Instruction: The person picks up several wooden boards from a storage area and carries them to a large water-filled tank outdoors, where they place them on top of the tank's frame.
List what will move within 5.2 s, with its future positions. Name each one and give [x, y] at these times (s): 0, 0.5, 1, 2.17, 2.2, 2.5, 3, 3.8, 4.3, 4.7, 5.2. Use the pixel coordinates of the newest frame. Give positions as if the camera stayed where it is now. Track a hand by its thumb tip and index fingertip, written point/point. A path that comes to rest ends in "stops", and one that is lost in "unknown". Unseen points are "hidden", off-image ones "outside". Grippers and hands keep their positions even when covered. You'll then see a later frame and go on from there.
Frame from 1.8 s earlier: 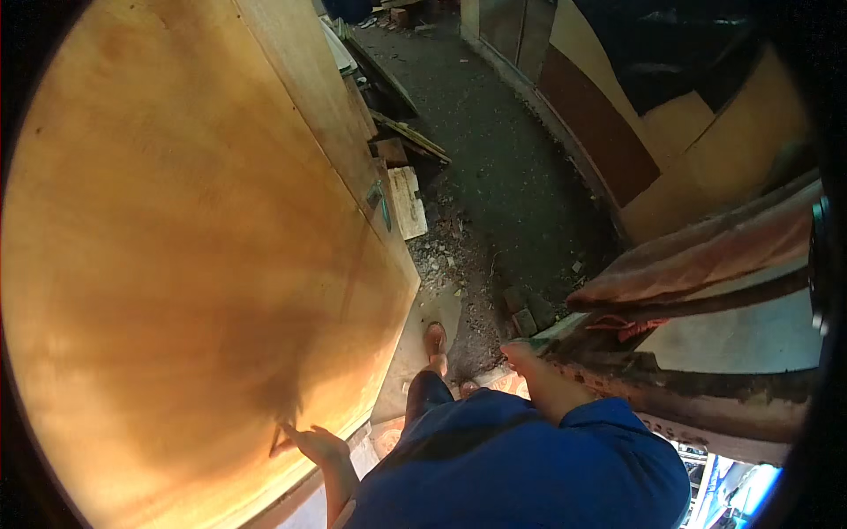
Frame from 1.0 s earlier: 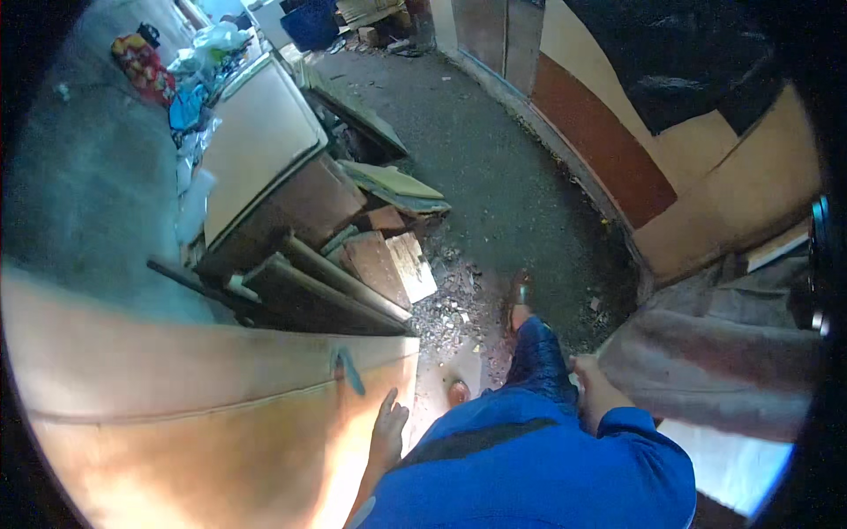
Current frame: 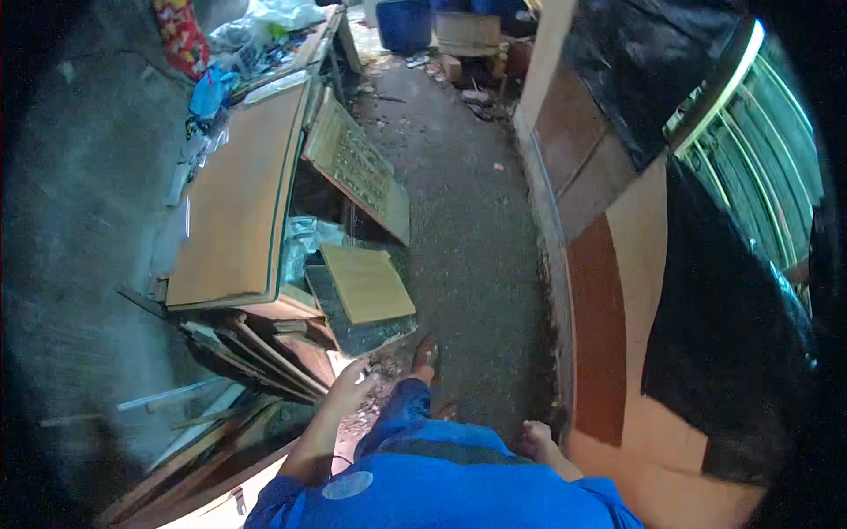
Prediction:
stack of studded wooden boards: [360, 169] [360, 169] [360, 169] [357, 179] [357, 178] [354, 173] [373, 173] [379, 183] [378, 174] [383, 175] [405, 184]
left hand: [375, 377]/[368, 362] [384, 267]/[374, 265] [377, 196]/[352, 200] [328, 166]/[305, 157] [326, 167]/[305, 157] [348, 168]/[320, 158] [375, 162]/[347, 149] [389, 164]/[373, 160] [376, 155]/[361, 148] [385, 153]/[354, 149] [409, 156]/[384, 158]
right hand: [524, 418]/[523, 420] [550, 307]/[552, 306] [550, 270]/[550, 272] [517, 134]/[521, 138] [513, 133]/[517, 137] [493, 148]/[494, 152] [408, 112]/[398, 106] [377, 119]/[361, 119] [379, 123]/[363, 122] [383, 120]/[367, 122] [351, 111]/[341, 110]

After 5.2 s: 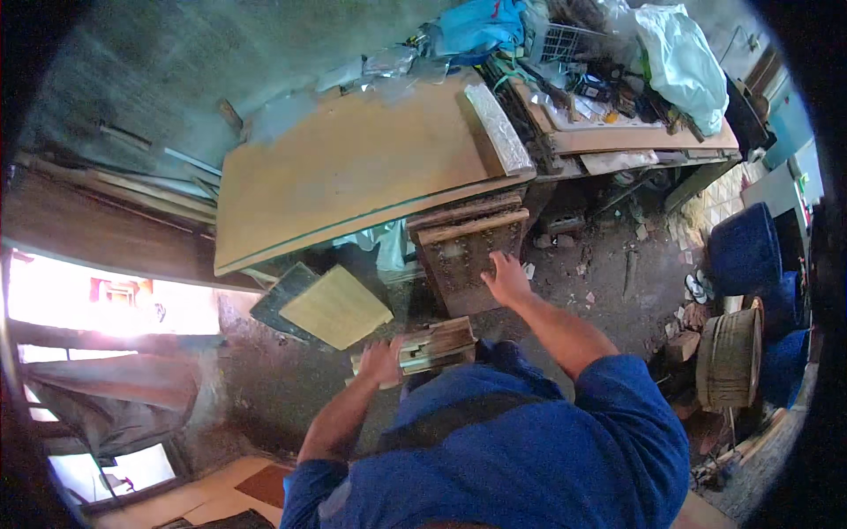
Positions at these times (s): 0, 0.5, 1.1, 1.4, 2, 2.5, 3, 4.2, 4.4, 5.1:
stack of studded wooden boards: [423, 350] [387, 368] [351, 448] [364, 468] [382, 490] [359, 489] [348, 497] [244, 448] [219, 438] [181, 406]
stack of studded wooden boards: [471, 251] [474, 254] [472, 251] [476, 267] [449, 308] [368, 354] [254, 381] [162, 349] [154, 347] [135, 315]
left hand: [398, 372]/[399, 341] [369, 417]/[345, 401] [364, 483]/[329, 484] [381, 500]/[342, 505] [393, 512]/[361, 520] [379, 506]/[362, 518] [364, 510]/[351, 524] [251, 464]/[243, 480] [226, 450]/[220, 462] [188, 418]/[181, 429]
right hand: [484, 275]/[494, 255] [483, 244]/[478, 222] [487, 238]/[478, 214] [492, 264]/[481, 242] [501, 304]/[466, 277] [418, 312]/[361, 284] [287, 342]/[240, 322] [182, 331]/[162, 321] [165, 322]/[146, 311] [139, 293]/[126, 279]

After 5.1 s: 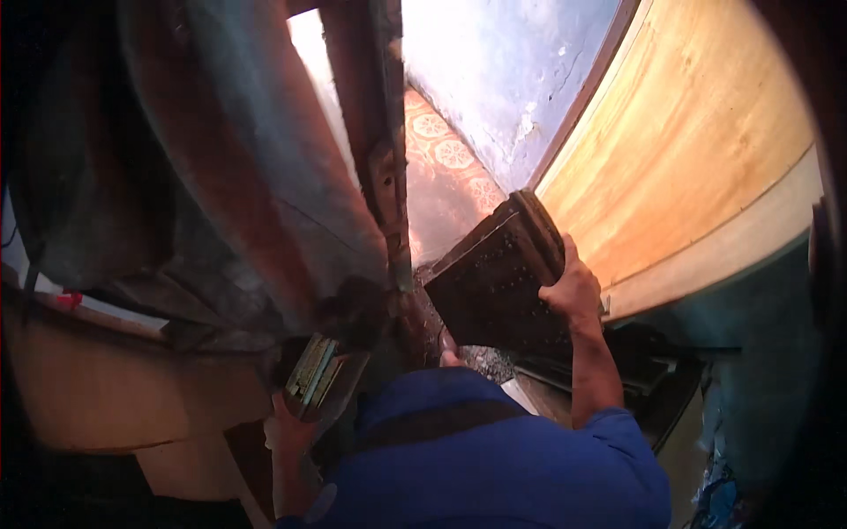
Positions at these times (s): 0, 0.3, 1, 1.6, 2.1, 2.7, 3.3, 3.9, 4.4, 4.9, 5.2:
stack of studded wooden boards: [322, 381] [356, 363] [392, 318] [417, 300] [438, 252] [424, 175] [388, 135] [342, 106] [312, 97] [280, 92] [267, 81]
stack of studded wooden boards: [500, 280] [498, 252] [524, 232] [520, 168] [508, 131] [491, 111] [456, 82] [403, 61] [372, 49] [349, 43] [333, 42]
left hand: [319, 423]/[278, 394] [343, 396]/[315, 363] [383, 350]/[358, 314] [416, 328]/[383, 303] [445, 279]/[411, 256] [441, 189]/[402, 178] [400, 144]/[370, 143] [350, 109]/[322, 112] [312, 97]/[287, 101] [283, 91]/[264, 98] [270, 81]/[253, 85]
right hand: [550, 288]/[569, 233] [531, 263]/[542, 222] [549, 239]/[561, 210] [545, 165]/[548, 141] [533, 127]/[533, 105] [511, 107]/[507, 90] [474, 72]/[469, 59] [421, 55]/[417, 45] [389, 41]/[384, 32] [362, 32]/[362, 24] [347, 31]/[348, 24]

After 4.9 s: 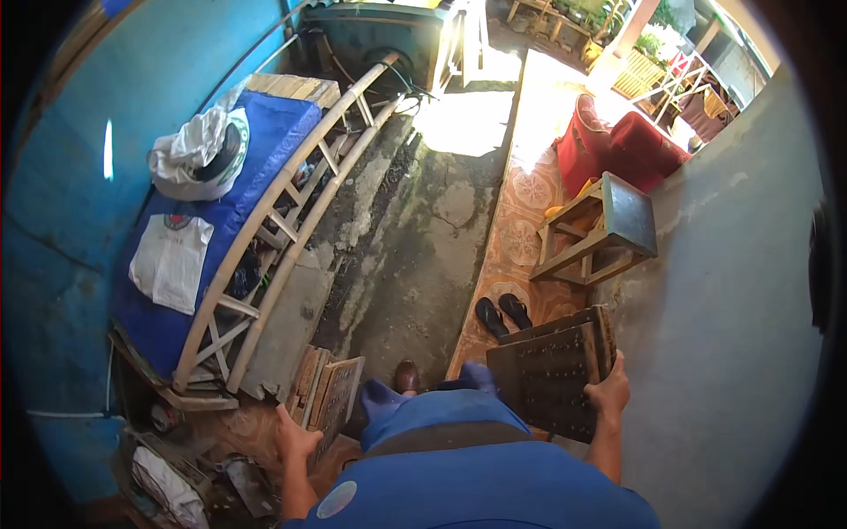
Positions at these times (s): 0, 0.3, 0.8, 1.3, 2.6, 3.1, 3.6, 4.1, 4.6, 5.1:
stack of studded wooden boards: [328, 397] [327, 323] [361, 213] [401, 132] [459, 50] [474, 38] [482, 31] [494, 26] [496, 20] [504, 16]
stack of studded wooden boards: [553, 373] [541, 314] [532, 216] [545, 151] [548, 75] [556, 55] [550, 44] [542, 28] [526, 11] [507, 6]
left hand: [319, 437]/[282, 410] [316, 366]/[281, 334] [336, 233]/[305, 204] [389, 144]/[367, 125] [454, 49]/[434, 40] [474, 37]/[456, 31] [483, 28]/[467, 23] [496, 24]/[481, 19] [505, 19]/[488, 15] [516, 17]/[502, 11]
right hand: [593, 385]/[620, 350] [586, 322]/[609, 288] [564, 222]/[579, 194] [576, 149]/[591, 132] [565, 69]/[575, 63] [572, 48]/[579, 43] [564, 40]/[567, 35] [556, 24]/[555, 19] [535, 8]/[530, 2] [513, 2]/outside

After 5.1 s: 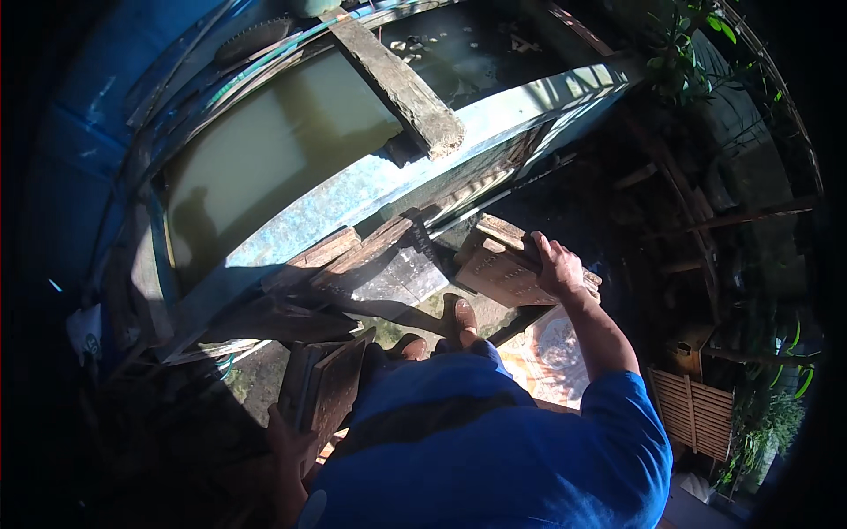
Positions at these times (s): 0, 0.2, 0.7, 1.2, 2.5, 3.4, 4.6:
stack of studded wooden boards: [322, 390] [337, 397] [361, 400] [369, 395] [375, 374] [402, 340] [436, 298]
stack of studded wooden boards: [516, 267] [510, 250] [489, 227] [489, 211] [465, 202] stops
single wooden board: hidden hidden hidden hidden [541, 197] [528, 183] [528, 183]
left hand: [315, 433]/[281, 406] [331, 442]/[292, 417] [366, 463]/[315, 447] [379, 457]/[328, 444] [384, 442]/[340, 421] [393, 404]/[349, 369] [431, 341]/[399, 305]
right hand: [546, 269]/[537, 237] [528, 242]/[514, 219] [504, 213]/[478, 196] [492, 190]/[473, 170] [538, 183]/[534, 182] [511, 229]/[509, 209] [466, 306]/[452, 292]

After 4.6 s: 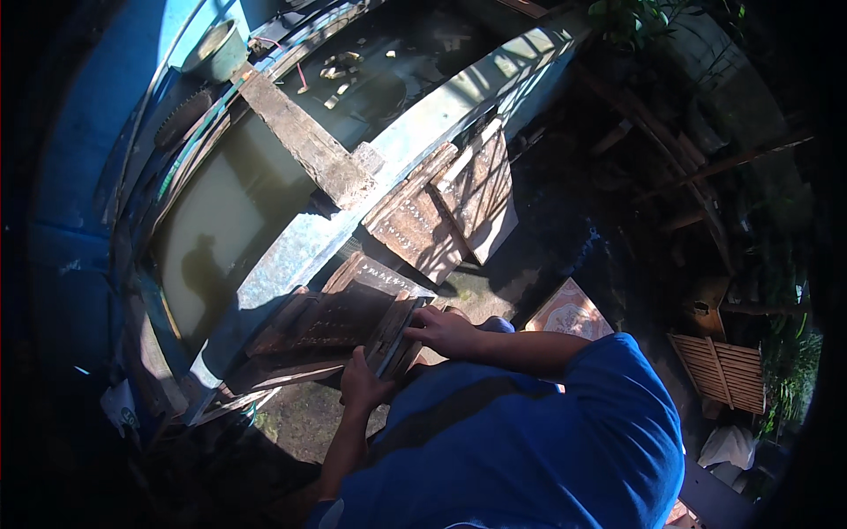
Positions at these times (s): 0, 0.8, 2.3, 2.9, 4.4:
stack of studded wooden boards: [394, 339] [399, 330] [384, 343] [366, 376] [346, 443]
single studded wooden board: hidden hidden [452, 285] [445, 289] [458, 266]
left hand: [399, 379]/[362, 350] [402, 362]/[364, 333] [379, 374]/[347, 357] [371, 409]/[345, 398] [352, 484]/[323, 480]
right hand: [424, 342]/[407, 332] [430, 327]/[414, 318] [483, 266]/[475, 264] [475, 271]/[468, 269] [436, 245]/[430, 244]

